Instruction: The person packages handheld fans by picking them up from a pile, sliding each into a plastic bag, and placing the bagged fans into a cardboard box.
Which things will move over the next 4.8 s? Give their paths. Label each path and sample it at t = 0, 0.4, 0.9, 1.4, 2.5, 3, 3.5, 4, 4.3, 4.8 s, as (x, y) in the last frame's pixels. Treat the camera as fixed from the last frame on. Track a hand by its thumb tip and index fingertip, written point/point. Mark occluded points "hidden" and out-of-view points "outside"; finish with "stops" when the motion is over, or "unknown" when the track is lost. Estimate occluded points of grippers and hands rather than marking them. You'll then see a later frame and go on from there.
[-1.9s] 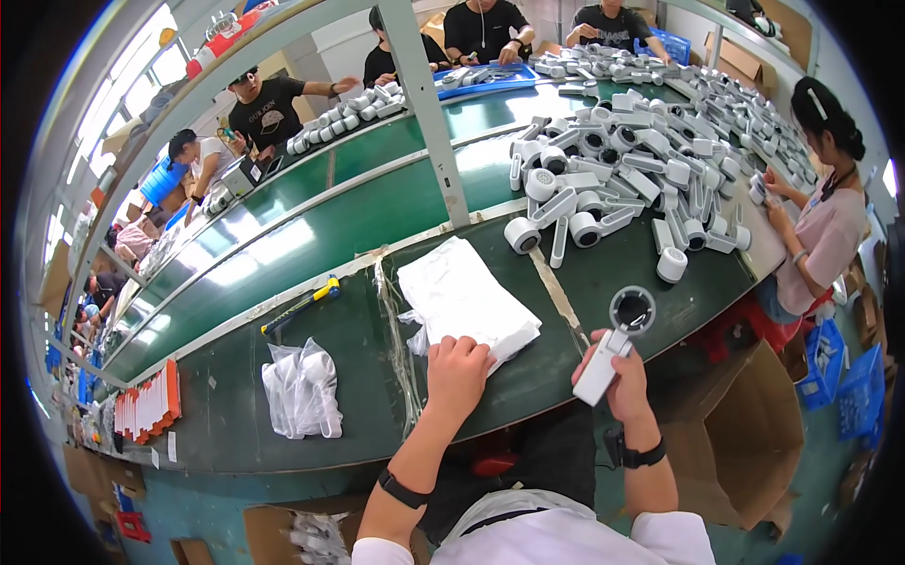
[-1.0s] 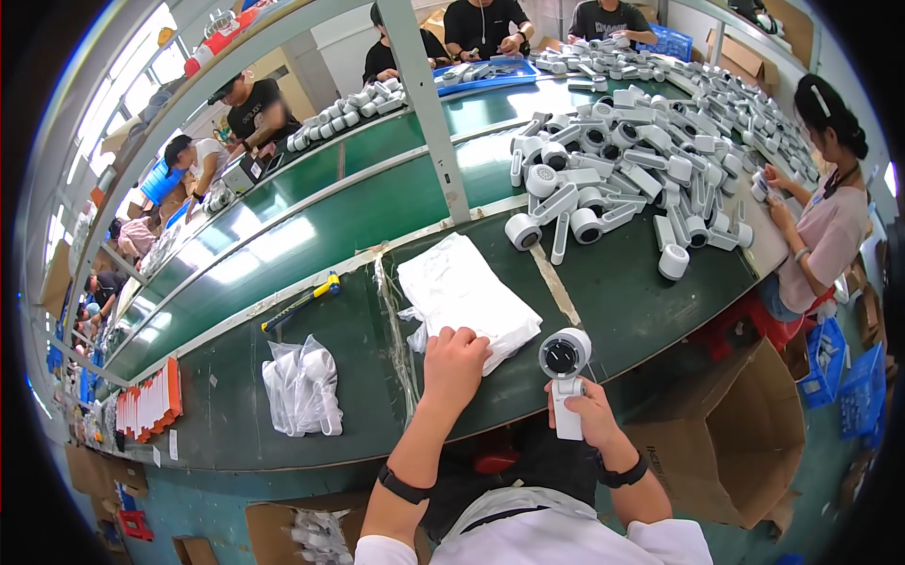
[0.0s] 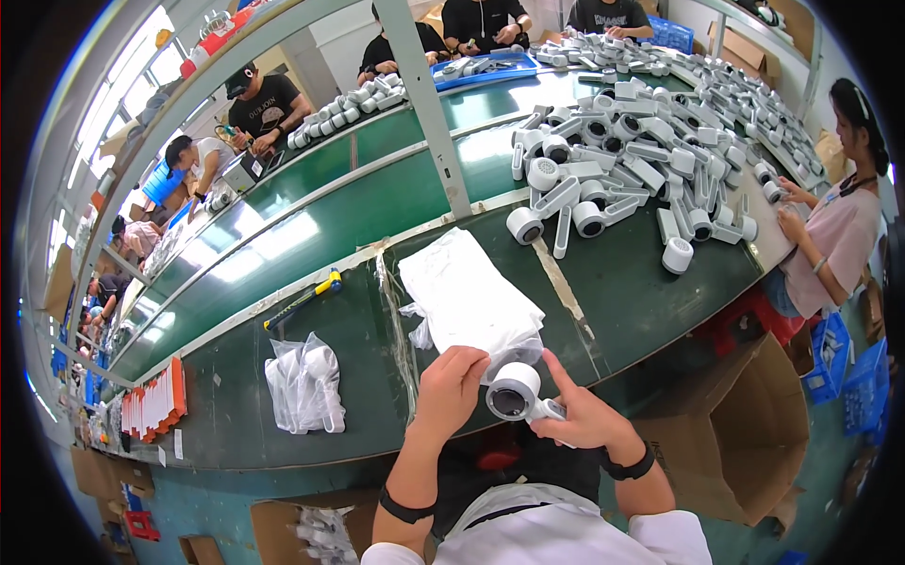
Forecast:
white handheld fan: (530, 403) (531, 399) (523, 390) (533, 359) (387, 378) (256, 408) (266, 390) (268, 399) (268, 399) hidden
clear plastic bag: (484, 322) (488, 333) (497, 346) (534, 359) (399, 380) (258, 408) (267, 393) (266, 403) (267, 404) hidden
left hand: (484, 358)/(481, 355) (489, 376)/(487, 372) (512, 400)/(514, 395) (523, 448)/(525, 431) (392, 392)/(386, 374) (272, 422)/(250, 419) (298, 400)/(267, 394) (343, 403)/(297, 382) (350, 425)/(307, 399) (324, 414)/(285, 399)
right hand: (537, 425)/(545, 359) (534, 417)/(533, 366) (525, 415)/(538, 363) (533, 374)/(554, 337) (482, 419)/(485, 408) (496, 395)/(499, 393) (496, 395)/(501, 394) (497, 397)/(500, 398) (496, 398)/(500, 398) (486, 405)/(489, 404)

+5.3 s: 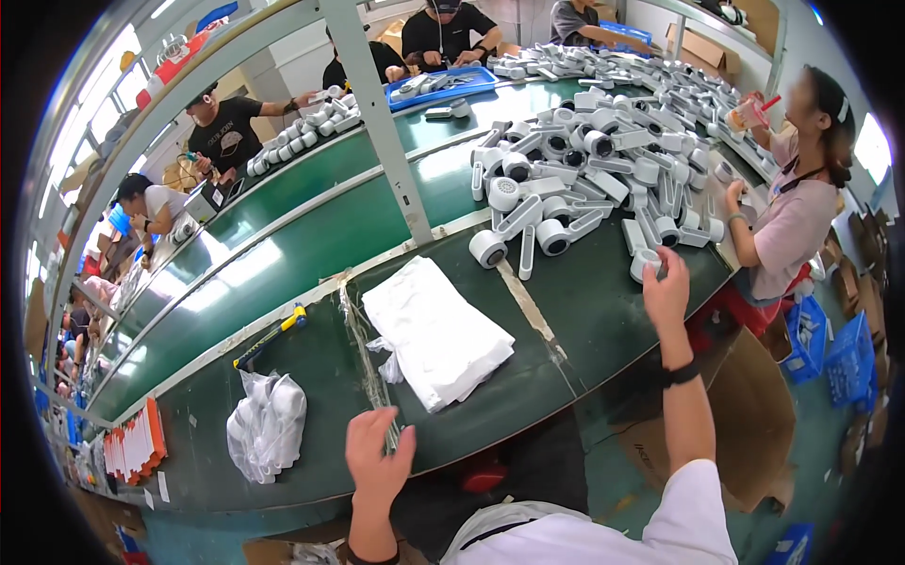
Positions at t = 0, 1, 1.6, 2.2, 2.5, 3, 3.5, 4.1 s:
white handheld fan: (641, 253) (611, 279) (560, 359) (542, 358) (539, 345) (559, 370) (523, 417) (512, 399)
clear plastic bag: (437, 331) (437, 331) (437, 331) (448, 340) (456, 351) (460, 354) (459, 356) (466, 371)
left hand: (405, 429)/(392, 412) (459, 369)/(454, 367) (459, 366)/(455, 365) (484, 374)/(482, 371) (473, 374)/(475, 374) (476, 371)/(476, 368) (482, 378)/(485, 373) (506, 401)/(504, 396)
right hand: (645, 265)/(655, 250) (602, 278)/(615, 267) (594, 405)/(580, 366) (512, 398)/(518, 380) (505, 379)/(513, 368) (545, 396)/(546, 387) (542, 434)/(534, 374) (519, 423)/(528, 373)

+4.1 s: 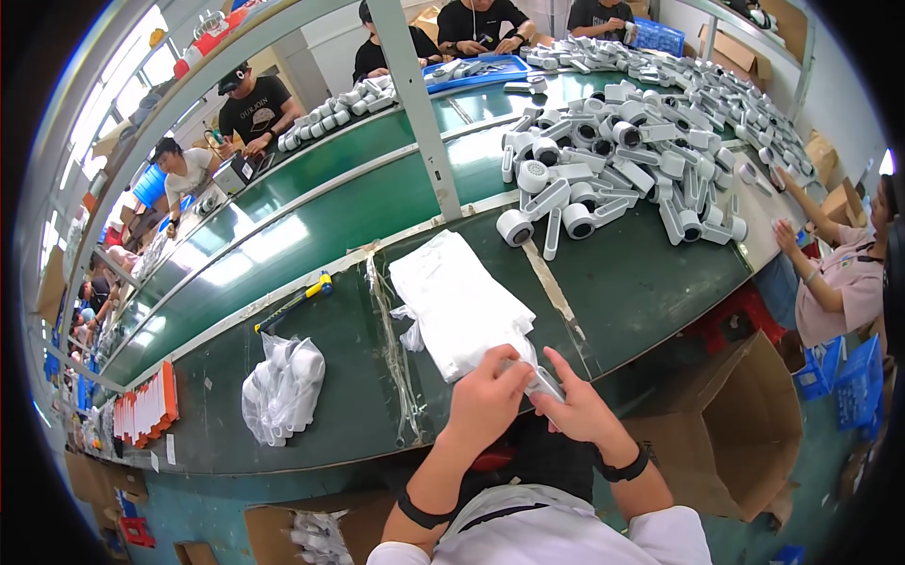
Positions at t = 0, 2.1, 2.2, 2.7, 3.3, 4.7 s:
white handheld fan: (530, 376) (249, 412) (256, 404) (246, 408) stops
clear plastic bag: (488, 342) (249, 415) (257, 409) (246, 414) stops
left hand: (524, 375)/(524, 369) (255, 423)/(239, 421) (262, 416)/(250, 418) (316, 401)/(284, 389) (315, 418)/(286, 402) (319, 419)/(292, 404)
right hand: (535, 400)/(548, 351) (493, 377)/(498, 376) stops

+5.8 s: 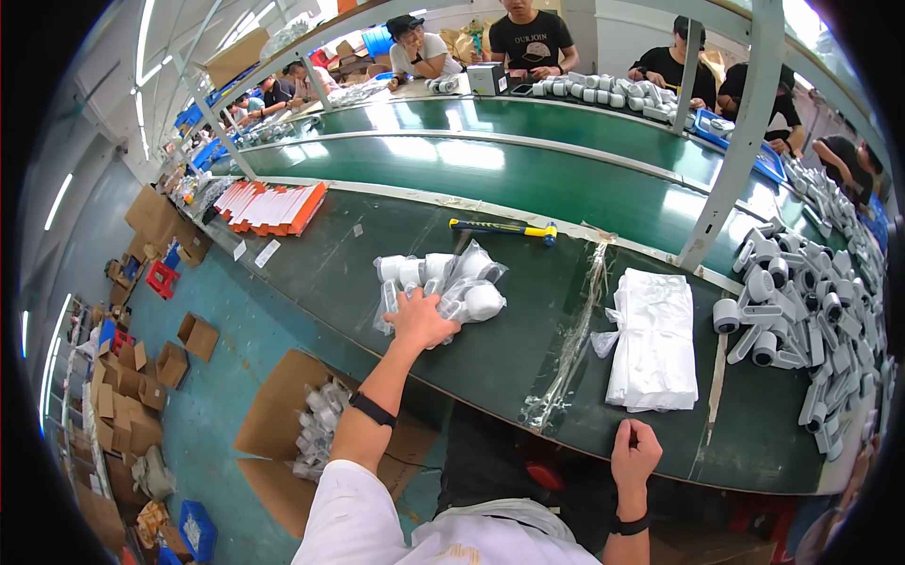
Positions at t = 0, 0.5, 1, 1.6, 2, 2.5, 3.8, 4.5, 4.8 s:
bunch of bagged fans: (438, 290) (443, 291) (439, 291) (291, 332) (290, 420) (326, 410) hidden hidden hidden
left hand: (454, 329)/(436, 305) (454, 331)/(436, 308) (449, 331)/(433, 309) (317, 374)/(288, 356) (313, 432)/(292, 432) (344, 405)/(330, 414) (486, 350)/(487, 332) (487, 354)/(485, 346) (485, 353)/(483, 348)

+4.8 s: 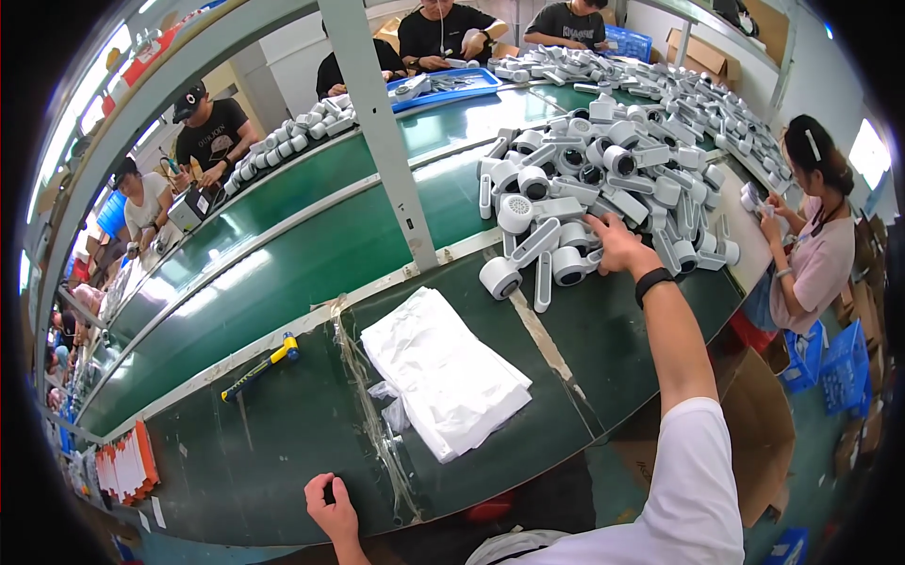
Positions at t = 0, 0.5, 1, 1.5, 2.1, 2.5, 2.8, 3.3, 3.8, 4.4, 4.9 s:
white handheld fan: (556, 209) (556, 209) (556, 209) (555, 219) (675, 311) (627, 452) (594, 460) (554, 470) (511, 454) (506, 426) (512, 416)
clear plastic bag: (444, 371) (444, 371) (444, 371) (444, 371) (444, 371) (444, 371) (444, 371) (449, 372) (450, 376) (461, 396) (515, 421)
white handheld fan: (581, 261) (581, 279) (574, 337) stops
white handheld fan: (580, 234) (582, 252) (580, 305) (588, 304) stops
left hand: (336, 481)/(331, 478) (335, 479)/(331, 476) (336, 477)/(332, 475) (337, 479)/(333, 477) (394, 460)/(383, 444) (478, 418)/(473, 412) (469, 406)/(467, 403) (465, 401)/(462, 397) (453, 402)/(452, 398) (481, 427)/(483, 420) (537, 488)/(543, 482)
right hand: (607, 274)/(586, 216) (603, 295)/(588, 247) (600, 348)/(589, 291) (561, 227)/(554, 199) (639, 319)/(633, 285) (599, 446)/(596, 420) (574, 459)/(571, 437) (545, 473)/(537, 454) (526, 455)/(516, 419) (521, 434)/(520, 369) (516, 412)/(523, 382)

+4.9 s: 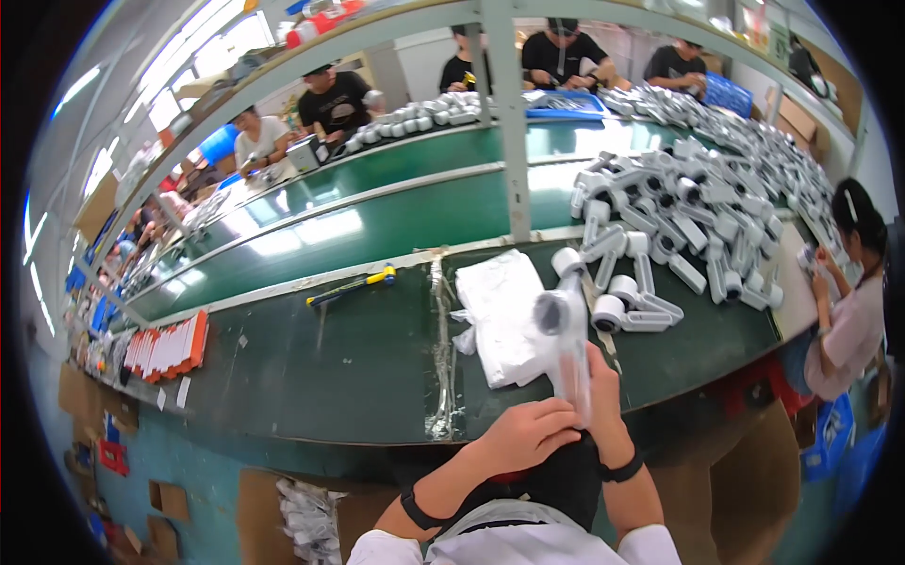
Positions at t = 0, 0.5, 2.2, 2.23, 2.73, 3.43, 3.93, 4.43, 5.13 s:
white handheld fan: (563, 346) (467, 370) (299, 360) stops
clear plastic bag: (564, 349) (473, 374) (299, 360) stops
white handheld fan: (628, 318) (628, 318) hidden hidden hidden (627, 318) (636, 334) (602, 367) (552, 387)
left hand: (564, 422)/(571, 413) (471, 364)/(488, 358) (389, 367)/(364, 353) (401, 370)/(378, 356) (412, 380)/(400, 369) (510, 381)/(509, 364) (529, 371)/(527, 361) (529, 356)/(526, 353) (521, 344)/(519, 340)
right hand: (564, 361)/(576, 341) (506, 373)/(501, 362) (513, 401)/(516, 399) (514, 402)/(516, 400) (526, 418)/(524, 416) (645, 335)/(647, 316) (631, 362)/(638, 347) (574, 396)/(587, 379) (561, 408)/(563, 374)

